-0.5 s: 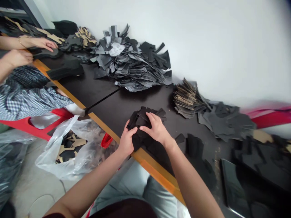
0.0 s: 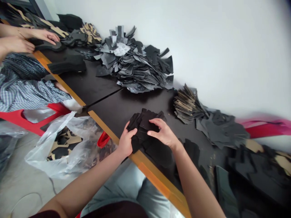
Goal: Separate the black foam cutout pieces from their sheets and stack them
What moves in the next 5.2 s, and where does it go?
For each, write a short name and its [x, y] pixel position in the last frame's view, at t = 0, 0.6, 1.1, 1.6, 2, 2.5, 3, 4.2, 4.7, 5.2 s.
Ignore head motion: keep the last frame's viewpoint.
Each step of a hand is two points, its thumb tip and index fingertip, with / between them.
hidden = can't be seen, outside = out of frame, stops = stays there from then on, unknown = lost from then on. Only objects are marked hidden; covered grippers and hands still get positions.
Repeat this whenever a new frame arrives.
bunch of black fabric cutouts: [143, 127] [144, 127] [146, 125] [145, 127] [141, 126] [143, 127] [143, 128] [135, 124] [136, 124] [136, 130]
left hand: [138, 128]/[133, 120] [138, 129]/[132, 120] [139, 130]/[134, 120] [140, 130]/[132, 121] [139, 131]/[131, 121] [138, 131]/[131, 121] [138, 131]/[131, 121] [127, 129]/[125, 123] [135, 132]/[128, 123] [132, 129]/[127, 121]
right hand: [148, 132]/[149, 122] [168, 123]/[167, 113] [237, 157]/[234, 137] [161, 161]/[159, 147] [138, 126]/[148, 118] [234, 180]/[238, 160] [154, 138]/[159, 123] [132, 130]/[140, 123] [135, 127]/[136, 127] [233, 200]/[231, 178]

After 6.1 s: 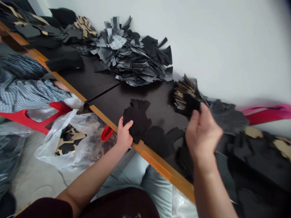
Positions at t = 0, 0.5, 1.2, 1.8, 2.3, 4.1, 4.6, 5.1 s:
bunch of black fabric cutouts: [136, 120] [134, 117] [135, 120] [135, 122] [135, 121] [135, 122] [135, 126] [131, 135]
left hand: [133, 121]/[127, 116] [132, 122]/[126, 116] [133, 126]/[126, 116] [133, 120]/[126, 116] [132, 120]/[126, 116] [130, 119]/[125, 117] [126, 121]/[125, 117] [122, 123]/[123, 119]
right hand: [193, 112]/[195, 101] [134, 124]/[142, 113] [201, 177]/[199, 164] [152, 111]/[147, 105] [216, 129]/[219, 119] [194, 122]/[192, 107] [140, 140]/[144, 123] [170, 137]/[171, 122]

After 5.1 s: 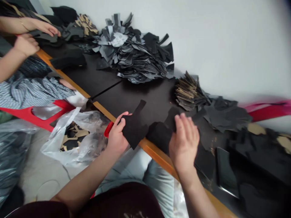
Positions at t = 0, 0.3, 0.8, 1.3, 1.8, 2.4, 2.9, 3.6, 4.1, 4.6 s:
bunch of black fabric cutouts: [135, 128] [139, 133] hidden hidden hidden hidden hidden hidden hidden hidden
stack of black long-necked cutouts: [159, 136] [159, 136] [166, 138] [162, 138] [152, 131] [132, 106] stops
thick stack of black cutouts: [204, 160] [204, 160] [204, 160] [197, 156] [197, 156] [202, 155] [160, 118] [158, 117] stops
single black fabric cutout: hidden hidden hidden hidden hidden hidden hidden [161, 117] [184, 124] [194, 156]
dark grey foam cutout: hidden hidden hidden hidden hidden hidden hidden [217, 113] [227, 112] [218, 149]
left hand: [125, 117]/[126, 113] [130, 122]/[132, 117] [163, 138]/[167, 126] [161, 145]/[165, 128] [152, 129]/[156, 123] [188, 176]/[198, 150] [155, 131]/[159, 114] [157, 118]/[161, 117] [179, 123]/[185, 124] [190, 164]/[191, 165]
right hand: [172, 131]/[173, 117] [151, 142]/[158, 127] [203, 157]/[210, 144] [193, 157]/[197, 144] [194, 156]/[198, 148] [208, 165]/[214, 158] [163, 126]/[171, 120] [215, 119]/[226, 115] [223, 120]/[230, 113] [233, 158]/[234, 146]

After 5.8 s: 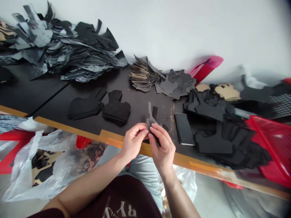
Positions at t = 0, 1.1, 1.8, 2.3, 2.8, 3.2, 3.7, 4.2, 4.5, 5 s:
dark grey foam cutout: [152, 124] [181, 129] outside [189, 169] [161, 136] [160, 128] stops
left hand: [148, 130]/[148, 132] [138, 125]/[136, 125] unknown
right hand: [152, 135]/[149, 128] [196, 130]/[194, 131] outside [179, 186]/[179, 184] [170, 145]/[172, 144] [167, 135]/[166, 133] [167, 134]/[166, 132] [168, 134]/[166, 132] [167, 134]/[165, 132] [165, 133]/[165, 133]

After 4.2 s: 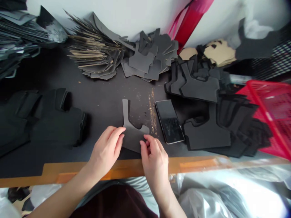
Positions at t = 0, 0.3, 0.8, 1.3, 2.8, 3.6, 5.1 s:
single black fabric cutout: hidden hidden hidden hidden [124, 117] [128, 131] [133, 129]
left hand: [121, 136]/[126, 130] [122, 136]/[126, 130] [122, 136]/[127, 131] [122, 136]/[127, 131] [118, 135]/[116, 126] [124, 152]/[124, 144] [132, 153]/[127, 146]
right hand: [146, 142]/[144, 137] [145, 141]/[144, 137] [142, 141]/[144, 137] [140, 140]/[144, 138] [127, 123]/[130, 122] [126, 124]/[128, 121] [126, 103]/[127, 100]

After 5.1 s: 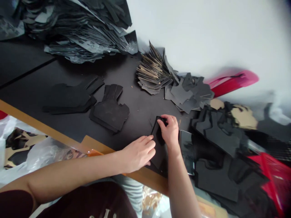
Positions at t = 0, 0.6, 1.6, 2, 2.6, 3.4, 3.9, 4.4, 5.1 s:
black smartphone: [187, 151] [185, 143] [172, 209] hidden hidden hidden hidden hidden hidden
single black fabric cutout: [158, 142] [157, 148] [157, 148] [157, 148] [157, 148] [157, 193] [155, 190] [232, 138] [215, 134]
dark grey foam cutout: [159, 148] [157, 148] [157, 148] [157, 148] [157, 148] [157, 193] [155, 190] [233, 137] [215, 133]
left hand: [151, 162]/[150, 154] [152, 158]/[151, 153] [155, 193]/[163, 192] [152, 180]/[165, 175] [157, 169]/[161, 148] [160, 194]/[161, 163] [164, 145]/[163, 151] [150, 146]/[151, 145] [101, 125]/[106, 120]
right hand: [160, 119]/[161, 117] [179, 144]/[190, 142] [184, 212]/[176, 201] unknown

